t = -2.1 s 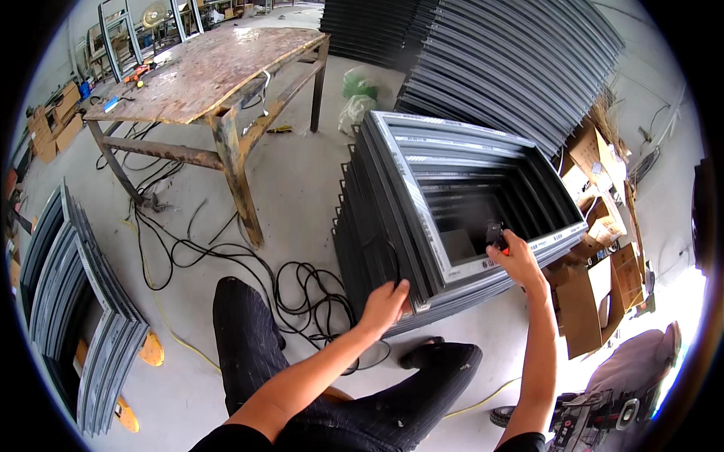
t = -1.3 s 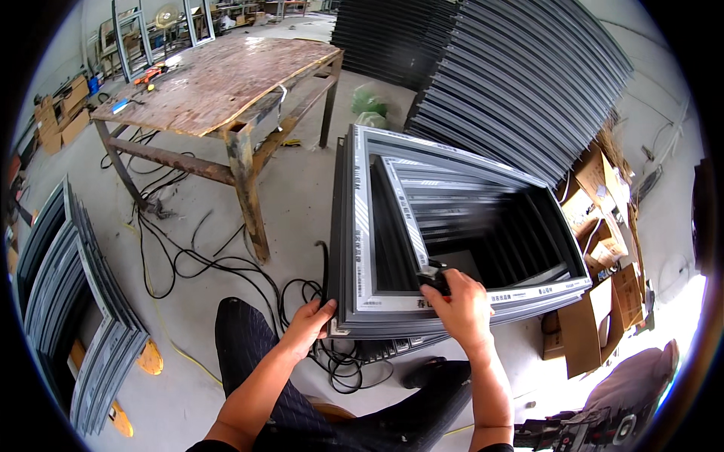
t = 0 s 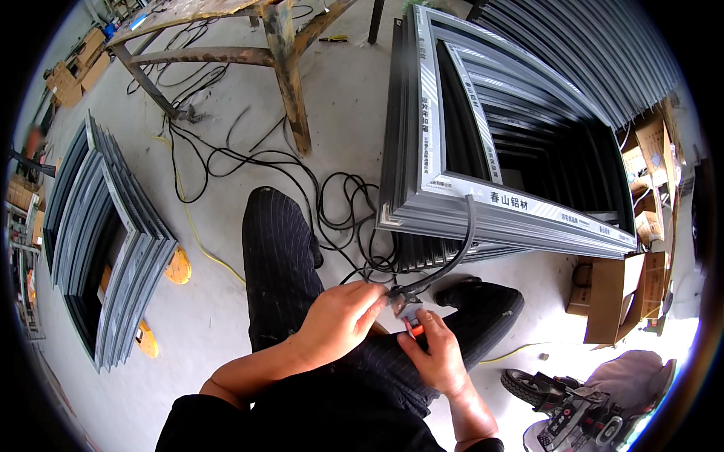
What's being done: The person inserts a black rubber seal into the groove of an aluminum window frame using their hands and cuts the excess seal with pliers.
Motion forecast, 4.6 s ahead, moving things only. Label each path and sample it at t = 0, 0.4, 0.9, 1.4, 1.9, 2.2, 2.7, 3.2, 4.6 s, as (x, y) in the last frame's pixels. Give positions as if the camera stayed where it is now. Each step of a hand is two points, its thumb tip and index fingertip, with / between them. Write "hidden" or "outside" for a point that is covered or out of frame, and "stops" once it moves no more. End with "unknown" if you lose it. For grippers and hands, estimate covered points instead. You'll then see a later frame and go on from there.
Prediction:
black rubber seal strip: (407, 289) (389, 275) (398, 288) (397, 287) (393, 285) (394, 287) (397, 292) (396, 293) (361, 176)
orange-handled pliers: (412, 320) (363, 367) (401, 341) (370, 348) (436, 321) (404, 321) (399, 324) (398, 325) (414, 399)
left hand: (383, 302)/(380, 294) (370, 284)/(373, 288) (379, 300)/(381, 290) (377, 297)/(379, 289) (376, 295)/(376, 289) (375, 298)/(376, 290) (376, 304)/(376, 296) (374, 307)/(377, 294) (361, 116)/(390, 115)
right hand: (401, 339)/(416, 311) (360, 380)/(362, 341) (397, 357)/(386, 341) (350, 372)/(368, 338) (433, 326)/(422, 301) (390, 335)/(403, 309) (387, 335)/(403, 303) (388, 335)/(402, 302) (508, 385)/(512, 377)

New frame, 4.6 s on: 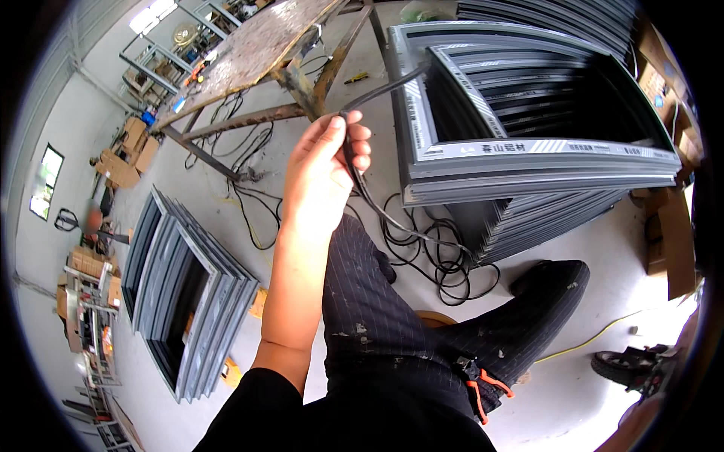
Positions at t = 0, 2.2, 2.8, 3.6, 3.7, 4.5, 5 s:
gray aluminum window frame: (532, 107) (532, 107) (532, 107) (514, 121) stops
black rubber seal strip: (350, 158) (398, 230) (408, 236) (408, 241) (409, 249) stops
left hand: (333, 121)/(356, 115) (383, 196)/(398, 192) (401, 199)/(399, 196) (409, 203)/(404, 208) (409, 212)/(406, 216) (404, 189)/(405, 205) (403, 164)/(403, 183)
right hand: (575, 349)/(580, 341) (397, 276)/(423, 249) (425, 275)/(424, 272) (415, 280)/(417, 279) (415, 287)/(420, 284) (416, 296)/(425, 288) (422, 296)/(430, 288)

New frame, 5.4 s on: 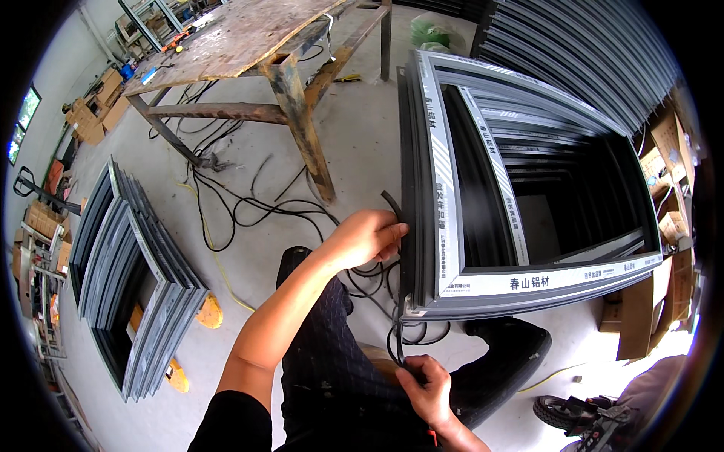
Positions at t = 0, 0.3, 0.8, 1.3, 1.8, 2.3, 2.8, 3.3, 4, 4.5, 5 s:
black rubber seal strip: (399, 333) (398, 333) (398, 333) (400, 334) (420, 322) (415, 318) (414, 317) (414, 317) (416, 319) (422, 315) (451, 322)
left hand: (407, 228)/(396, 244) (407, 223)/(389, 233) (407, 207)/(401, 226) (404, 191)/(405, 209) (406, 202)/(403, 223) (408, 243)/(391, 251) (407, 242)/(392, 251) (404, 244)/(391, 254) (399, 298)/(402, 308) (411, 310)/(406, 319) (416, 315)/(419, 317)

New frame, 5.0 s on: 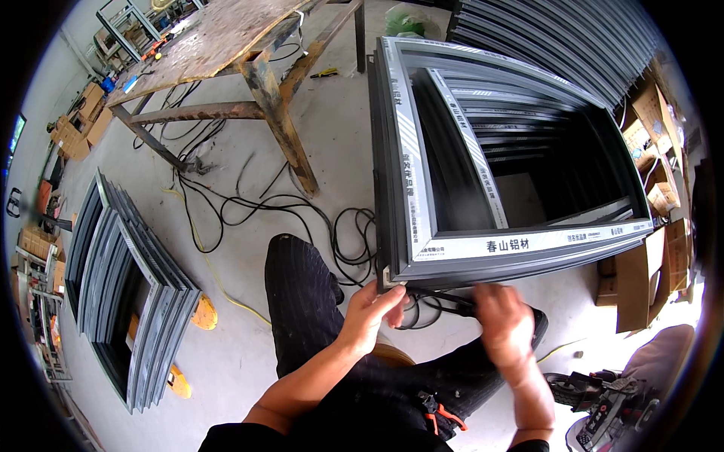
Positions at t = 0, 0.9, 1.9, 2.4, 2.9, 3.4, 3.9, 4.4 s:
gray aluminum window frame: (509, 162) (507, 113) (492, 115) (494, 117) (497, 120) (492, 120) (503, 117) (507, 122)
black rubber seal strip: (436, 295) (477, 197) (494, 213) (493, 218) (490, 216) (490, 222) (495, 205) (503, 223)
left hand: (400, 289)/(404, 292) (306, 136)/(308, 150) (322, 112)/(327, 127) (349, 124)/(355, 141) (388, 144)/(393, 167) (423, 168)/(430, 191) (324, 92)/(334, 110) (396, 132)/(399, 150)
right hand: (497, 304)/(490, 287) (546, 202)/(549, 198) (616, 297)/(627, 275) (614, 297)/(625, 277) (617, 298)/(625, 280) (623, 290)/(625, 281) (615, 273)/(615, 277) (601, 282)/(601, 281)

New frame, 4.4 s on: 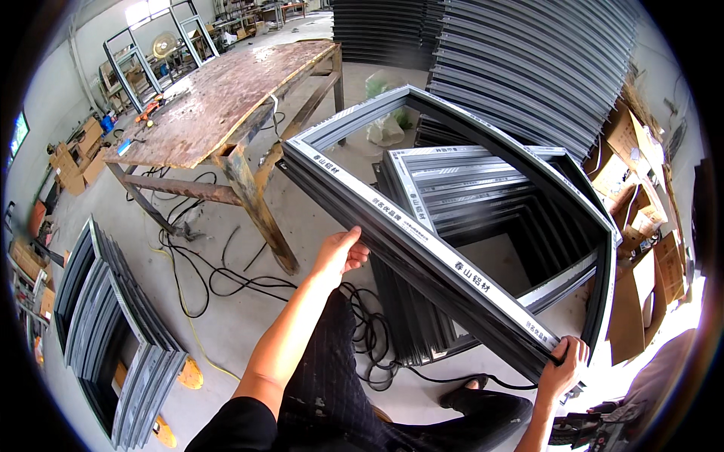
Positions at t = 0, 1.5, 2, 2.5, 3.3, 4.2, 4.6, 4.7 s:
gray aluminum window frame: (462, 209) (465, 211) (467, 214) (474, 223) (491, 222) (503, 234) (506, 245) (505, 247)
black rubber seal strip: (458, 307) (472, 306) (456, 326) (550, 416) (496, 392) outside (502, 450) (501, 449)
left hand: (355, 226)/(360, 242) (373, 231)/(381, 251) (381, 225)/(385, 239) (382, 225)/(386, 239) (404, 225)/(405, 243) (416, 232)/(414, 246) (421, 249)/(418, 266) (422, 250)/(419, 267)
right hand: (567, 344)/(568, 342) (551, 386)/(573, 350) (514, 390)/(535, 357) (562, 440)/(570, 429) (524, 408)/(530, 392) outside outside outside

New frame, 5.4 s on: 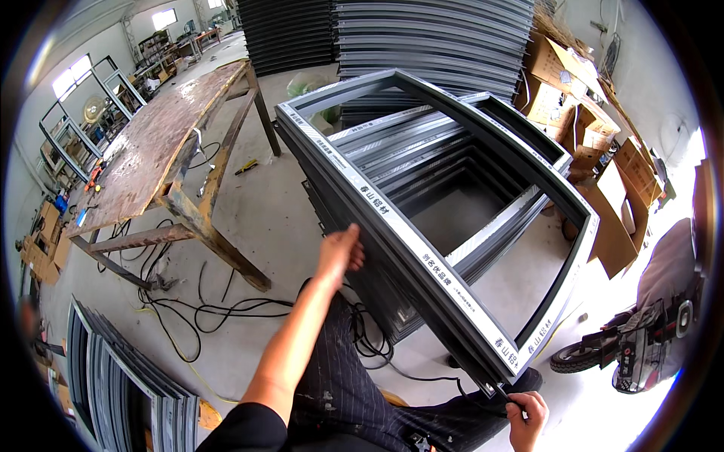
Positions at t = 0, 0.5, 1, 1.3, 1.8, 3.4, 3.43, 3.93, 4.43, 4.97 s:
gray aluminum window frame: (441, 198) (440, 201) (442, 199) (446, 202) (443, 202) (455, 213) (454, 212) (455, 217) (462, 222) (469, 228)
left hand: (355, 224)/(358, 245) (364, 232)/(365, 249) (325, 192)/(331, 204) (376, 272)/(379, 261) (385, 280)/(387, 272) (434, 337)/(437, 332) (437, 339)/(440, 334) (446, 355)/(450, 350) (454, 368)/(461, 363) (463, 382)/(473, 375)
right hand: (512, 402)/(513, 396) (506, 405)/(510, 399) (505, 406)/(509, 400) (507, 406)/(511, 400) (517, 401)/(517, 397) (502, 407)/(509, 401) (502, 408)/(508, 401) (501, 408)/(507, 401) stops

